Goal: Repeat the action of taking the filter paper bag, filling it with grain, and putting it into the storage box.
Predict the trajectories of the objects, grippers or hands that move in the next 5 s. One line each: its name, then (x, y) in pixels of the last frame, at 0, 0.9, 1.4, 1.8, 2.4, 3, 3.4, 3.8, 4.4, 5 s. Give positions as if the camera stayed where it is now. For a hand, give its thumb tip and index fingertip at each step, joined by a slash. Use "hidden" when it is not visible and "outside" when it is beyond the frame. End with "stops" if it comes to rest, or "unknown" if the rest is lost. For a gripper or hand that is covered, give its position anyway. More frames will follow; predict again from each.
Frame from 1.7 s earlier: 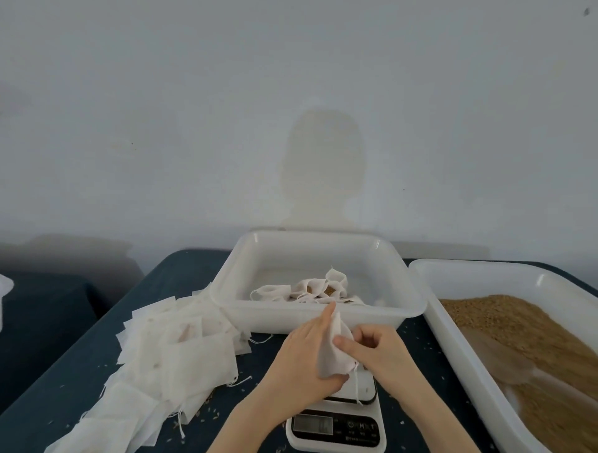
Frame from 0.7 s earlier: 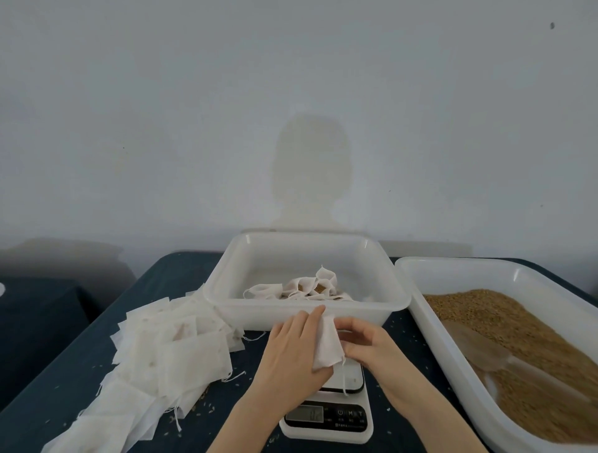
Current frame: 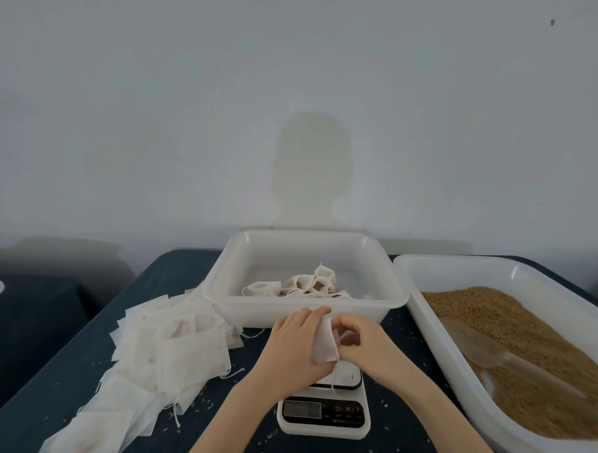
white drawstring filter bag: (324, 341) (331, 335) (354, 322) (399, 323) (399, 322) (385, 312) (369, 306) (355, 310) (352, 310) (352, 314)
clear plastic scoop: (495, 354) (495, 354) (495, 354) (498, 354) (466, 321) (488, 301) (462, 310) (438, 315) (422, 314) (403, 292)
left hand: (337, 355)/(331, 301) (341, 350)/(335, 322) (365, 339)/(359, 324) (406, 339)/(399, 323) (404, 335)/(395, 324) (393, 330)/(389, 320) (381, 324)/(374, 308) (368, 327)/(359, 305) (371, 326)/(362, 286) (376, 325)/(361, 295)
right hand: (326, 348)/(320, 340) (339, 338)/(356, 349) (448, 304)/(443, 308) (516, 374)/(513, 364) (475, 338)/(474, 335) (506, 324)/(488, 312) (494, 324)/(468, 320) (470, 327)/(446, 324) (456, 325)/(436, 327) (422, 273)/(402, 266)

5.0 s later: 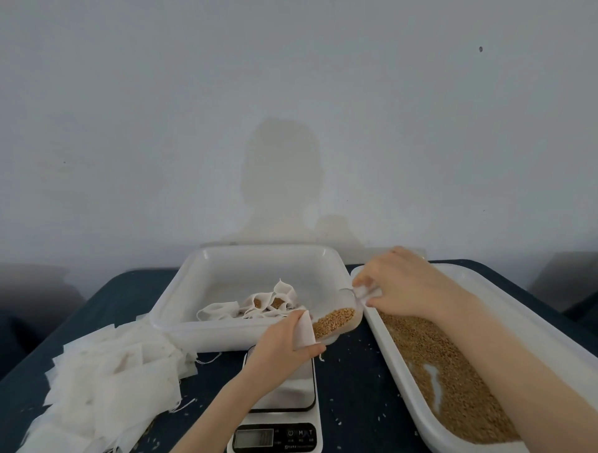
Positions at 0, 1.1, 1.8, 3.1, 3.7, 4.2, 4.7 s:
white drawstring filter bag: (305, 333) (294, 323) (321, 327) (305, 329) (300, 326) (317, 329) (322, 325)
clear plastic scoop: (348, 311) (374, 297) (392, 293) (307, 282) (413, 288) (451, 333) (425, 315)
left hand: (327, 343)/(314, 312) (307, 312)/(310, 317) (344, 337)/(331, 312) (330, 364)/(314, 308) (306, 349)/(300, 321) (322, 352)/(314, 321) (327, 348)/(320, 320)
right hand: (367, 290)/(350, 283) (393, 300)/(387, 286) (393, 322)/(393, 299) (313, 308)/(309, 302) (415, 310)/(423, 302) (469, 334)/(465, 334) (426, 327)/(443, 334)

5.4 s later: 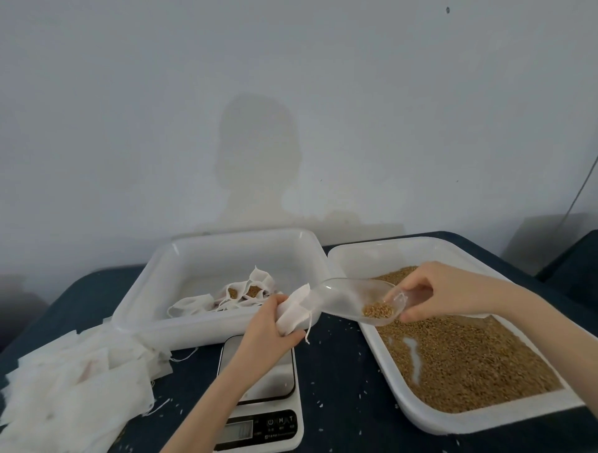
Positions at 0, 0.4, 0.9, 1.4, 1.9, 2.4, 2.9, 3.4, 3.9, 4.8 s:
white drawstring filter bag: (296, 311) (299, 313) (294, 312) (300, 316) (306, 313) (299, 311) (295, 310) (284, 314) (287, 317) (261, 327)
clear plastic scoop: (378, 302) (371, 300) (344, 286) (346, 281) (336, 262) (331, 254) (340, 252) (382, 291) (389, 319) (388, 324)
left hand: (306, 330)/(294, 301) (307, 330)/(291, 305) (313, 323)/(305, 307) (319, 325)/(316, 316) (323, 319)/(325, 316) (316, 310)/(320, 308) (308, 309)/(316, 306) (294, 310)/(302, 308) (295, 314)/(304, 314) (277, 328)/(280, 316)
right hand: (396, 319)/(383, 310) (384, 310)/(410, 299) (356, 284)/(360, 278) (359, 280)/(356, 265) (356, 245)/(338, 232) (349, 233)/(328, 225) (358, 238)/(343, 223) (390, 306)/(403, 310) (384, 328)/(411, 327) (266, 319)/(268, 319)

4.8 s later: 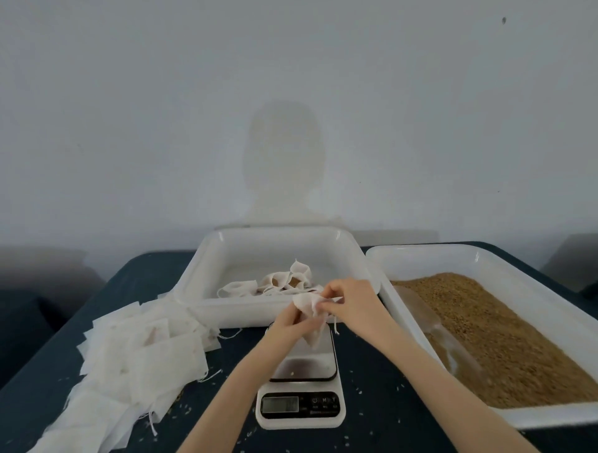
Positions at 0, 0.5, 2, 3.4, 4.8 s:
white drawstring filter bag: (311, 313) (301, 327) (298, 324) (301, 310) (256, 279)
white drawstring filter bag: (169, 362) (169, 362) (169, 362) (169, 362) (180, 369)
left hand: (327, 315)/(328, 305) (293, 315)/(299, 319) (252, 331)/(252, 325) (299, 288)/(298, 290) (204, 335)/(206, 323)
right hand: (316, 306)/(318, 306) (315, 318)/(309, 320) (347, 331)/(341, 325) (336, 336)/(333, 331) (336, 335)/(330, 328)

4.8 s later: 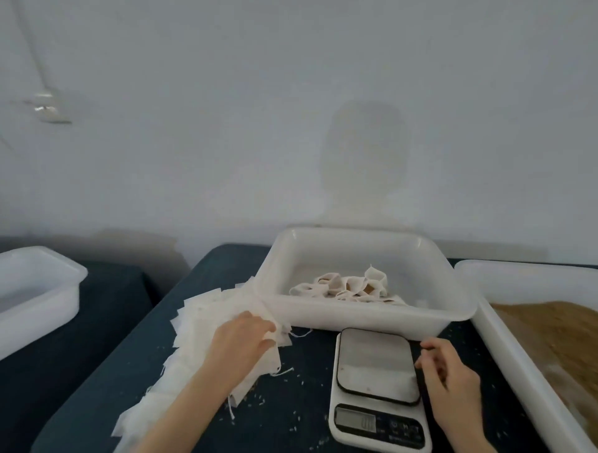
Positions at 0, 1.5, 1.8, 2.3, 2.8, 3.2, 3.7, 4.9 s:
white drawstring filter bag: (254, 360) (352, 354) (357, 349) (364, 351) (390, 345) (432, 335) (457, 339) (496, 341)
clear plastic scoop: (548, 367) (548, 367) (548, 367) (548, 367) (548, 367) (548, 367) (548, 367) (546, 337)
left hand: (278, 331)/(281, 319) (369, 378)/(342, 299) (364, 362)/(355, 325) (366, 367)/(361, 328) (387, 365)/(384, 327) (418, 354)/(410, 328) (442, 354)/(437, 340) (472, 354)/(469, 347)
right hand: (420, 356)/(415, 347) (342, 343)/(356, 357) (363, 330)/(363, 347) (366, 340)/(358, 338) (384, 345)/(375, 343) (433, 340)/(413, 321) (500, 320)/(495, 317) (568, 341)/(575, 356)

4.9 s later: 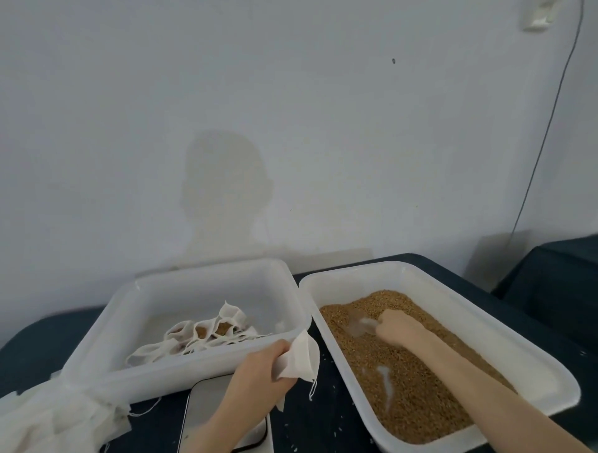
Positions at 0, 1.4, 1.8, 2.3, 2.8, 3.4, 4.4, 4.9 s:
white drawstring filter bag: (298, 360) (258, 358) (247, 371) (247, 382) (247, 378) (250, 365) (245, 368) (234, 399)
clear plastic scoop: (365, 326) (338, 342) (319, 364) (309, 369) (300, 356) (276, 320) (290, 324) (360, 332)
left hand: (299, 371)/(298, 364) (267, 375)/(264, 358) (255, 386)/(249, 365) (263, 408)/(257, 354) (269, 396)/(262, 360) (275, 366)/(263, 354) (252, 368)/(252, 359) (223, 399)/(233, 393)
right hand: (376, 326)/(384, 335) (388, 354)/(362, 340) (371, 365)/(340, 357) (358, 369)/(331, 364) (333, 354)/(325, 341) (289, 288)/(276, 265) (314, 298)/(311, 278) (386, 339)/(398, 343)

